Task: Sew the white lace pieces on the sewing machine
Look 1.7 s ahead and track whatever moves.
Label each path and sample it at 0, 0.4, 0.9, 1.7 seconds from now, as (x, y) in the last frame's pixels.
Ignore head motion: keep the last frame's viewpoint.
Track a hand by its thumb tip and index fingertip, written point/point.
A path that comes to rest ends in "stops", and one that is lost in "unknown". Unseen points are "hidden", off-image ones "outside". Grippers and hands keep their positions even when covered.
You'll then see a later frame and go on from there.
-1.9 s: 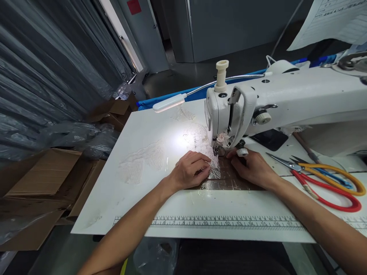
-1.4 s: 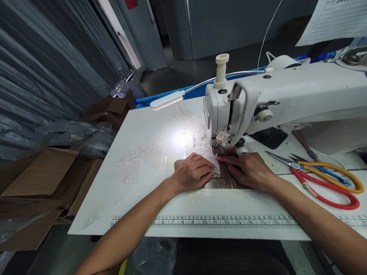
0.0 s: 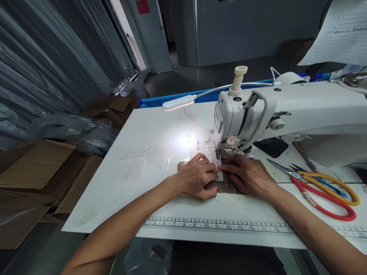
left hand: (217, 188)/(218, 182) (215, 185)/(218, 177) (215, 182)/(219, 171) (215, 178)/(218, 162)

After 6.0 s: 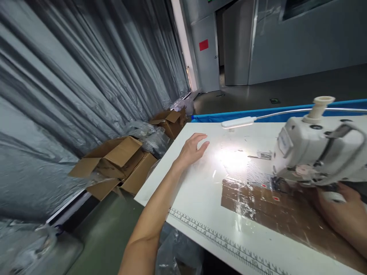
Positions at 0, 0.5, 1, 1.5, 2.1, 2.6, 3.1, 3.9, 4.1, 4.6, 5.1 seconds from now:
white lace piece: hidden (200, 161) (202, 165) (262, 210) (271, 239) (276, 213) (290, 221) (284, 215) (280, 214) (253, 209) (258, 205)
left hand: (208, 145)/(209, 141) (207, 169)/(201, 172) (203, 159)/(203, 166) (253, 200)/(255, 192) (252, 212)/(248, 204) (255, 165)/(253, 167) (275, 213)/(275, 208) (269, 230)/(268, 206) (268, 201)/(262, 196) (255, 197)/(251, 184) (258, 192)/(251, 177)

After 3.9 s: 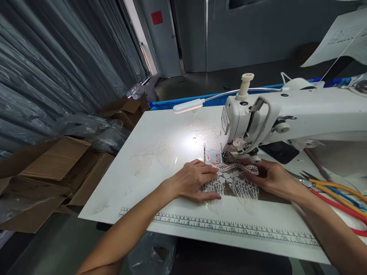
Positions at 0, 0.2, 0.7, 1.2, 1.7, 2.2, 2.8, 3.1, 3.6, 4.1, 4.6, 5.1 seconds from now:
white lace piece: (231, 183) (228, 183) (209, 186) (213, 181) (214, 182) (212, 183) (212, 185) (212, 184) (212, 183) (213, 185) (213, 184) (217, 177)
left hand: (220, 199)/(220, 180) (218, 177)/(215, 173) (209, 176)/(207, 165) (212, 171)/(207, 159) (212, 177)/(208, 163) (210, 176)/(207, 162) (210, 176)/(207, 163) (210, 177)/(206, 163) (211, 178)/(206, 162) (220, 179)/(221, 171) (219, 180)/(218, 169) (223, 174)/(222, 163)
right hand: (244, 174)/(238, 163) (240, 174)/(236, 165) (230, 170)/(225, 167) (231, 176)/(222, 165) (229, 179)/(220, 169) (234, 187)/(220, 177) (235, 187)/(221, 179) (240, 176)/(228, 167) (235, 188)/(220, 183) (234, 188)/(218, 183) (233, 189)/(218, 182) (236, 184)/(222, 174)

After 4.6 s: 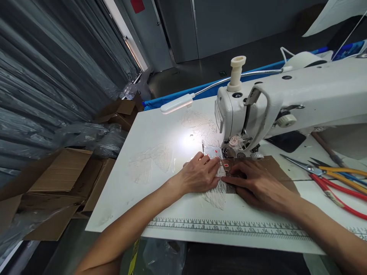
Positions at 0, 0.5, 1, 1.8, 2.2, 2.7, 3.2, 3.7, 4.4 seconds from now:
white lace piece: (216, 183) (218, 174) (218, 173) (218, 166) (217, 160) (216, 157) (213, 151) (213, 159) (212, 155)
left hand: (221, 179)/(220, 166) (225, 172)/(223, 160) (224, 172)/(224, 159) (224, 173)/(224, 165) (223, 174)/(225, 166) (224, 169)/(224, 160) (225, 165)/(222, 156) (208, 151)/(210, 143) (223, 177)/(222, 177)
right hand: (237, 186)/(220, 181) (239, 180)/(224, 171) (239, 178)/(224, 170) (240, 179)/(224, 173) (239, 178)/(224, 170) (238, 173)/(224, 164) (237, 172)/(225, 161) (253, 173)/(241, 161) (231, 182)/(228, 177)

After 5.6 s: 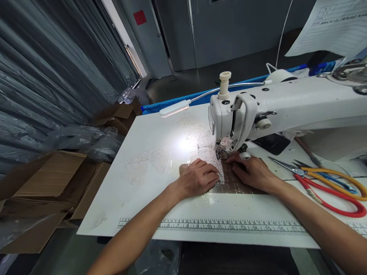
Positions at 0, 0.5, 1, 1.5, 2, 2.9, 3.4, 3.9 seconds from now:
white lace piece: (210, 157) (210, 159) (210, 160) (206, 153) (203, 151) (201, 146) stops
left hand: (219, 179)/(218, 180) (218, 179)/(218, 180) (220, 186)/(221, 184) (220, 192)/(218, 185) (220, 189)/(220, 176) (219, 181)/(218, 164) (220, 180)/(219, 160) (220, 179)/(217, 159)
right hand: (234, 165)/(227, 165) (233, 170)/(221, 163) (233, 171)/(220, 165) (233, 172)/(220, 168) (232, 168)/(220, 163) (231, 170)/(220, 162) (234, 166)/(227, 159) (241, 160)/(233, 159)

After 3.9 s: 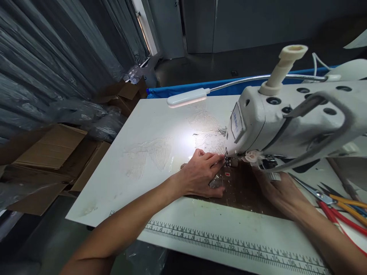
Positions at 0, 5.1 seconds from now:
left hand: (226, 190)/(226, 165) (197, 145)/(193, 144)

